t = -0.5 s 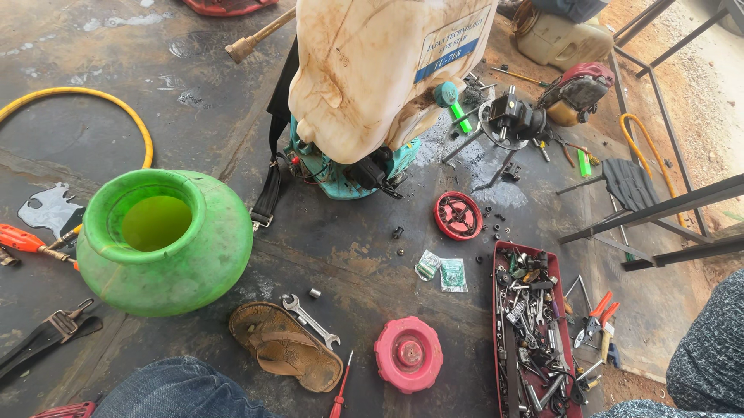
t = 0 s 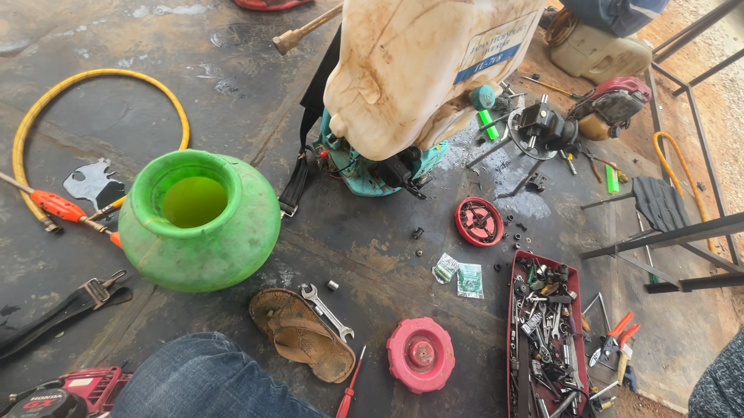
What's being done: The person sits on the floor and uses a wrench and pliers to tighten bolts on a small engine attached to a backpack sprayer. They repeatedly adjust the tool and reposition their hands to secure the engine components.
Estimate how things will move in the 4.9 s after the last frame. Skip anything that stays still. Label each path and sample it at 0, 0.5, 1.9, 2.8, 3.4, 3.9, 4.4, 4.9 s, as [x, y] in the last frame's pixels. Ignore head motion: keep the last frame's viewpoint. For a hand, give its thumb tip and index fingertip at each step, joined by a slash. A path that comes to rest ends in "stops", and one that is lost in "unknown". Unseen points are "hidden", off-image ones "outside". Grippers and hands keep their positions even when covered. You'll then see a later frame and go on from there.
small engine with yellow fuel tank: [58, 398] [58, 398] outside outside outside outside outside outside

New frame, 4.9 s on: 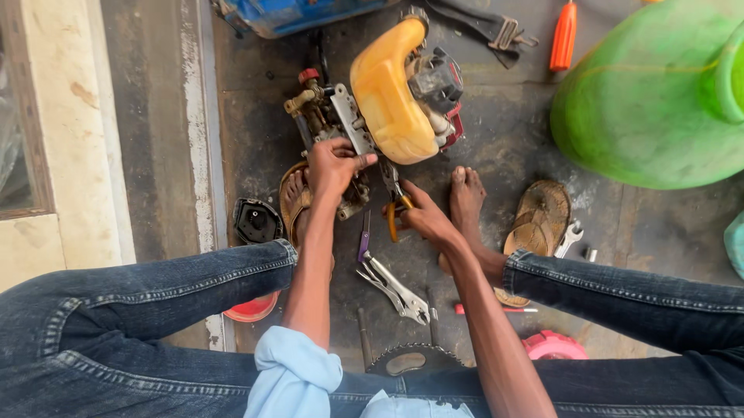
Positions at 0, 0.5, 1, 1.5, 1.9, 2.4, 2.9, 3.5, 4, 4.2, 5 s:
small engine with yellow fuel tank: [372, 110] [368, 117] [368, 124] [368, 128] [367, 126] [370, 129] [368, 126] [371, 123] [366, 117] [374, 108] [407, 115]
yellow-handled pliers: [396, 197] [386, 197] [387, 198] [375, 193] [380, 191] [397, 203] [392, 217] [387, 210] [390, 215] [399, 219] [437, 236]
left hand: [376, 157]/[363, 151] [363, 162]/[355, 154] [363, 163]/[357, 151] [363, 165]/[357, 152] [367, 158]/[351, 146] [377, 167]/[369, 150] [374, 164]/[371, 153] [375, 162]/[364, 149] [386, 165]/[367, 142] [385, 172]/[365, 146] [484, 183]/[481, 181]
right hand: [402, 218]/[388, 182] [397, 213]/[378, 189] [369, 210]/[373, 200] [347, 196]/[357, 196] [357, 177]/[358, 174] [394, 212]/[403, 195] [386, 218]/[394, 199] [385, 222]/[389, 208] [385, 226]/[390, 212] [381, 232]/[388, 228] [460, 196]/[464, 183]

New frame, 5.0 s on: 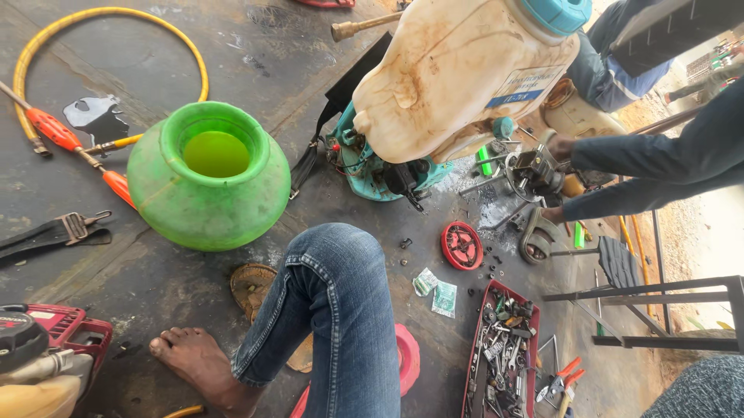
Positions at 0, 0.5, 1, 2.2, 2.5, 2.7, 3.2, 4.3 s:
small engine with yellow fuel tank: [41, 366] [60, 341] [46, 346] [65, 347] [16, 381] outside stops
yellow-handled pliers: [184, 411] hidden hidden hidden [173, 414] [172, 415] [150, 416] outside
left hand: [192, 323]/[192, 322] [143, 345]/[153, 306] [184, 351]/[157, 355] [200, 328]/[185, 330] [137, 357]/[88, 362] outside outside outside
right hand: [169, 361]/[161, 350] [160, 372]/[154, 363] [153, 379]/[149, 370] unknown

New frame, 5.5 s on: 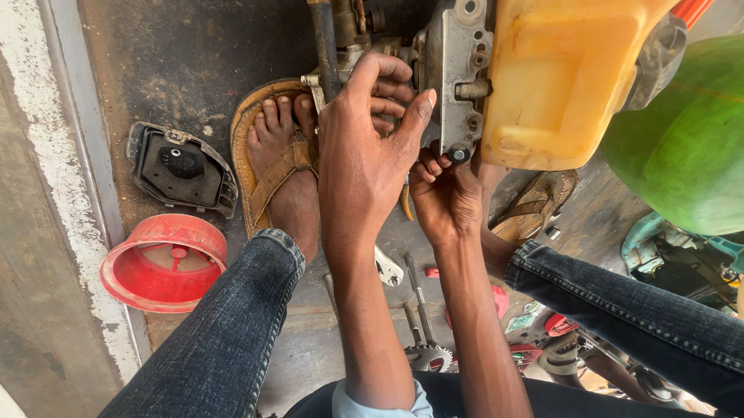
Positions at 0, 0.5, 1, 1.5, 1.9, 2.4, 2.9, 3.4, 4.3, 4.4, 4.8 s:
small engine with yellow fuel tank: [494, 75] [493, 79] [493, 80] [491, 80] [492, 83] [492, 81] [491, 83] [493, 84] [491, 84] [493, 81] [496, 91]
left hand: [437, 96]/[413, 82] [433, 90]/[412, 83] [430, 88]/[411, 84] [468, 147]/[435, 137] [462, 138]/[434, 131] [456, 141]/[429, 133] stops
right hand: [469, 154]/[453, 156] [454, 165]/[451, 133] [450, 164]/[451, 137] [445, 158]/[443, 135] [447, 161]/[443, 133] [471, 161]/[458, 165] [473, 151]/[455, 169] [471, 152]/[453, 167] [478, 167]/[460, 168] [488, 182]/[472, 177] [478, 182]/[482, 179]

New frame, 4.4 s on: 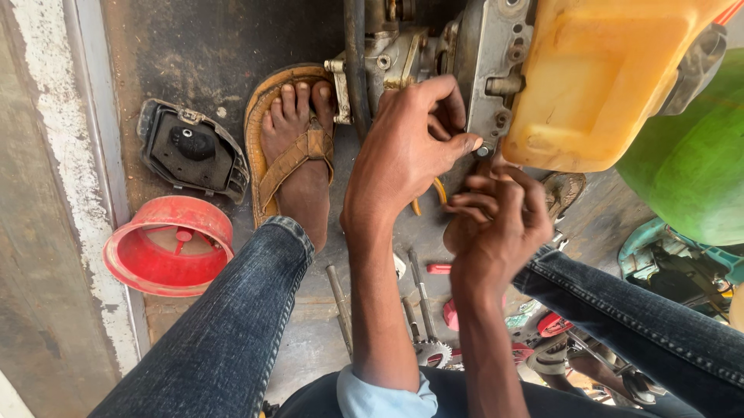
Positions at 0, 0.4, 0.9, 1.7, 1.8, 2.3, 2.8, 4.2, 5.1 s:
yellow-handled pliers: [429, 192] [429, 192] [429, 192] [429, 192] [429, 192] [429, 192] [429, 192] [429, 192] [417, 175]
left hand: [483, 135]/[457, 124] [483, 139]/[456, 128] [483, 141]/[454, 126] [483, 139]/[453, 123] [483, 139]/[454, 123] [478, 138]/[451, 123] [479, 136]/[451, 123] [478, 136]/[457, 122] [419, 62]/[403, 66]
right hand: [507, 179]/[490, 172] [497, 178]/[501, 175] [489, 164]/[499, 156] [498, 166]/[496, 157] [498, 167]/[495, 156] [497, 164]/[497, 153] [495, 161]/[502, 154] [488, 159]/[505, 155] [440, 166]/[433, 161]

